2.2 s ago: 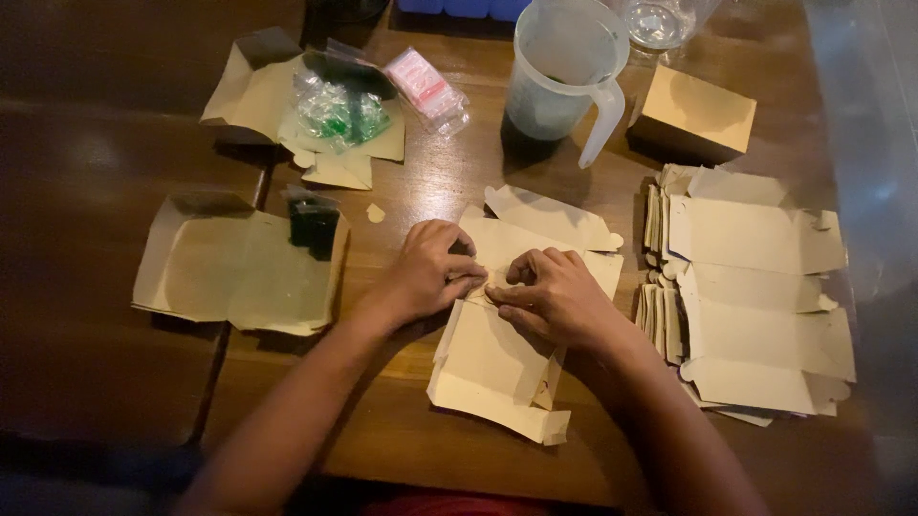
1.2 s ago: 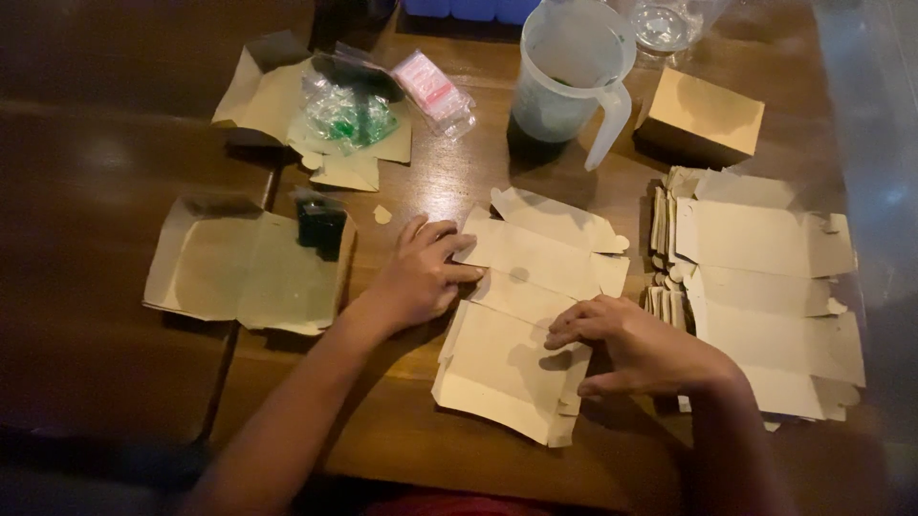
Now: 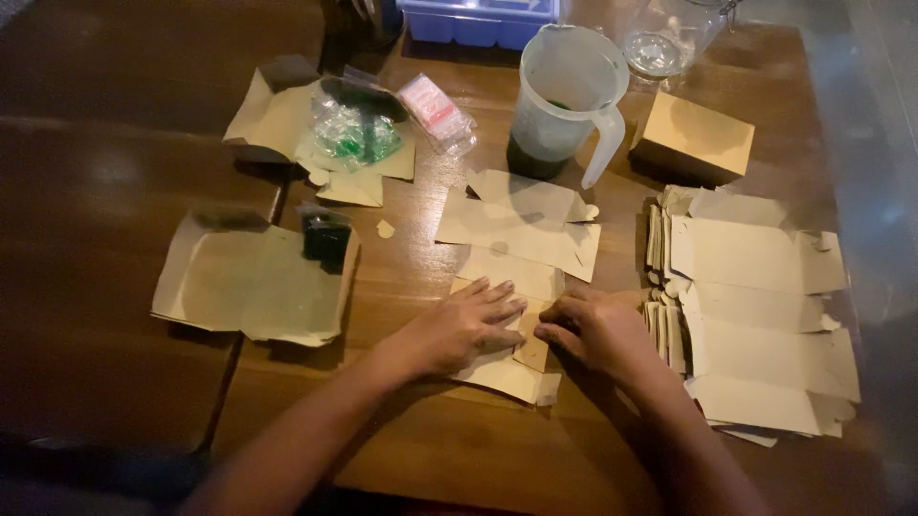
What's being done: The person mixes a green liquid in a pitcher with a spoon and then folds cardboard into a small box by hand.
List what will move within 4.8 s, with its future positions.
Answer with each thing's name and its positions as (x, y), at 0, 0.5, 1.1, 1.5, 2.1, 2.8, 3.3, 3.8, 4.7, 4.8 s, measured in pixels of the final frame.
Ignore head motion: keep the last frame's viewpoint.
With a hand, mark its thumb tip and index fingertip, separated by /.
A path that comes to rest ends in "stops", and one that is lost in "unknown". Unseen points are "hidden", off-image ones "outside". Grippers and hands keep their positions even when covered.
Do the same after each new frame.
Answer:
brown cardboard box blank: (518, 281) (518, 281) (515, 280) (515, 280) (520, 277) (546, 288) (551, 291) (549, 292) stops
left hand: (500, 339)/(523, 340) (501, 347)/(520, 342) (497, 350)/(518, 342) (497, 349)/(520, 342) (477, 315)/(498, 312) (496, 353)/(498, 342) (475, 350)/(449, 351) (477, 362)/(447, 356) (494, 350)/(495, 326) (487, 341)/(478, 322)
right hand: (541, 332)/(545, 319) (546, 324)/(553, 318) (544, 365)/(563, 345) (546, 350)/(567, 342) (545, 309)/(557, 300) (503, 333)/(496, 316) (504, 342)/(480, 321) (510, 334)/(489, 308) (570, 446)/(538, 385) (563, 427)/(537, 392)

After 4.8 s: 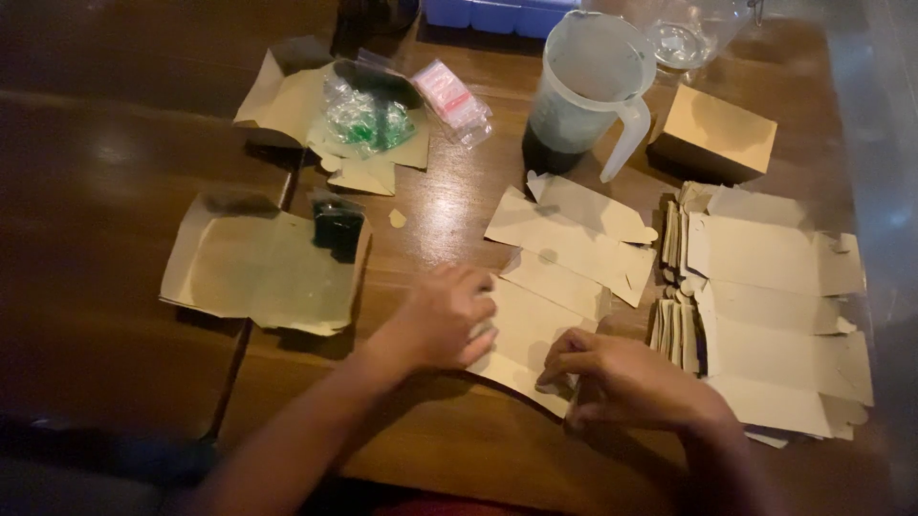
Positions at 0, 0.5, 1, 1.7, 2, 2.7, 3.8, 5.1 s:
left hand: (494, 333)/(485, 314) (511, 356)/(503, 341) (534, 461)/(528, 426) (527, 433)/(519, 413) (470, 332)/(472, 330) (479, 379)/(496, 336) (478, 338)/(485, 298) (478, 331)/(475, 291)
right hand: (569, 422)/(544, 386) (555, 393)/(539, 370) (552, 431)/(534, 358) (560, 372)/(538, 355) (550, 368)/(551, 357) (536, 358)/(539, 350) (503, 386)/(473, 353) (498, 390)/(497, 365)

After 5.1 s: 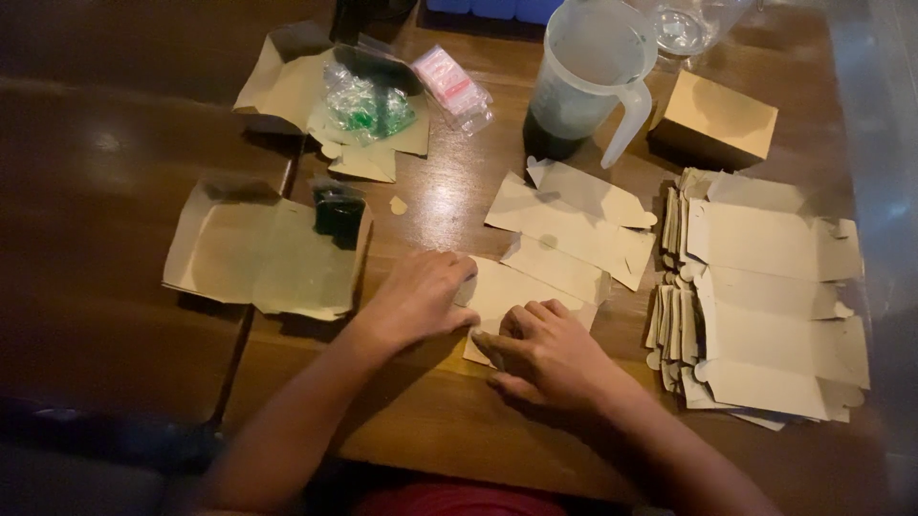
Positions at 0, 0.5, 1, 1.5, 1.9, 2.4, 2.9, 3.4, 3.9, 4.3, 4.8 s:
brown cardboard box blank: (554, 272) (551, 274) (541, 257) (536, 255) (539, 256) (539, 256) (533, 254) (543, 249) (525, 255) stops
left hand: (473, 319)/(471, 279) (481, 307)/(479, 296) (483, 325)/(474, 317) (483, 310)/(479, 290) (492, 318)/(496, 314) (492, 324)/(495, 314) (483, 338)/(491, 319) (485, 294)/(474, 240) (479, 275)/(473, 215) (502, 296)/(512, 261) (501, 300)/(503, 252)
right hand: (493, 377)/(492, 352) (539, 393)/(542, 364) (557, 341)/(562, 342) (553, 335)/(558, 320) (500, 354)/(488, 344) (550, 360)/(555, 362) (557, 385)/(549, 307) (601, 317)/(609, 281) (572, 281)/(601, 230) (525, 295)/(516, 260) (544, 302)/(544, 285)

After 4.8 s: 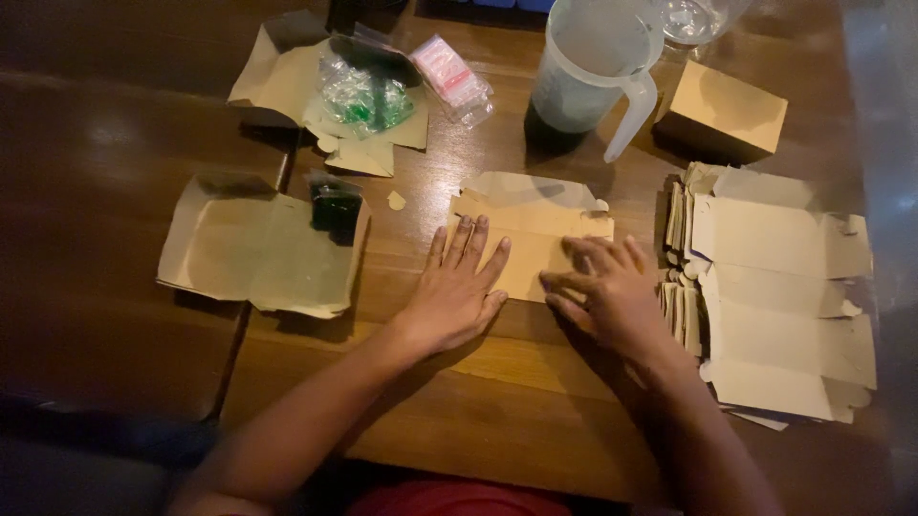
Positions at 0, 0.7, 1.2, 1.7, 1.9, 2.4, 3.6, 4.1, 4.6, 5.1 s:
brown cardboard box blank: (528, 248) (528, 250) (531, 250) (532, 269) (526, 308) (526, 344) (553, 273) (502, 260) (513, 249) (517, 251)
left hand: (505, 294)/(506, 246) (499, 292)/(507, 247) (500, 295)/(506, 249) (497, 285)/(476, 206) (481, 281)/(491, 216) (493, 275)/(514, 265) (466, 289)/(471, 267) (464, 229)/(424, 189) (503, 317)/(498, 298) (504, 311)/(500, 300)
right hand: (548, 296)/(548, 280) (549, 299)/(551, 293) (556, 304)/(557, 274) (562, 300)/(571, 257) (546, 326)/(550, 290) (545, 318)/(567, 240) (639, 325)/(615, 264) (535, 371)/(526, 299) (547, 314)/(551, 290) (507, 365)/(505, 364)

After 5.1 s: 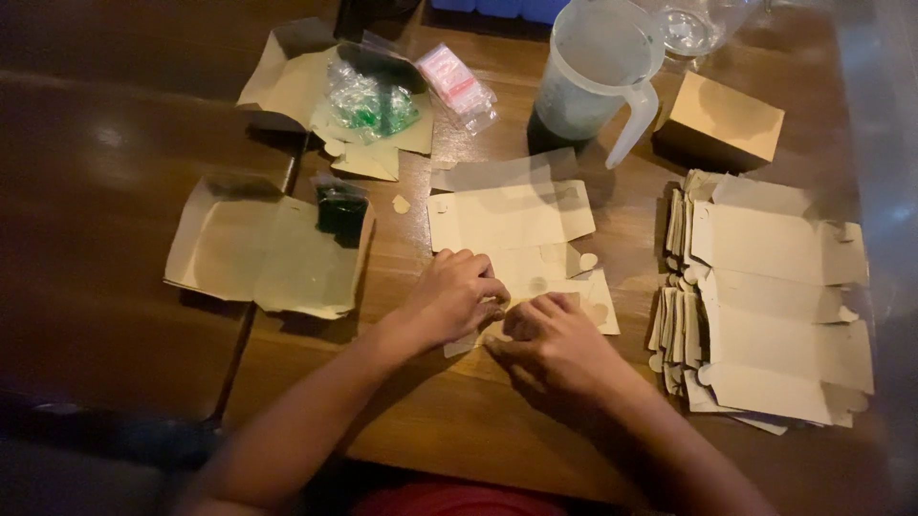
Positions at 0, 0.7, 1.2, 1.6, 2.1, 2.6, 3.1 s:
left hand: (503, 310)/(499, 299) (499, 352)/(503, 308) (490, 320)/(489, 312) (489, 278)/(479, 261) (482, 273)/(489, 245) (496, 291)/(504, 278) (491, 291)/(500, 279)
right hand: (507, 362)/(504, 361) (562, 351)/(561, 300) (571, 332)/(578, 303) (571, 310)/(596, 266) (562, 276)/(569, 255) (500, 333)/(494, 325) (556, 330)/(553, 329)

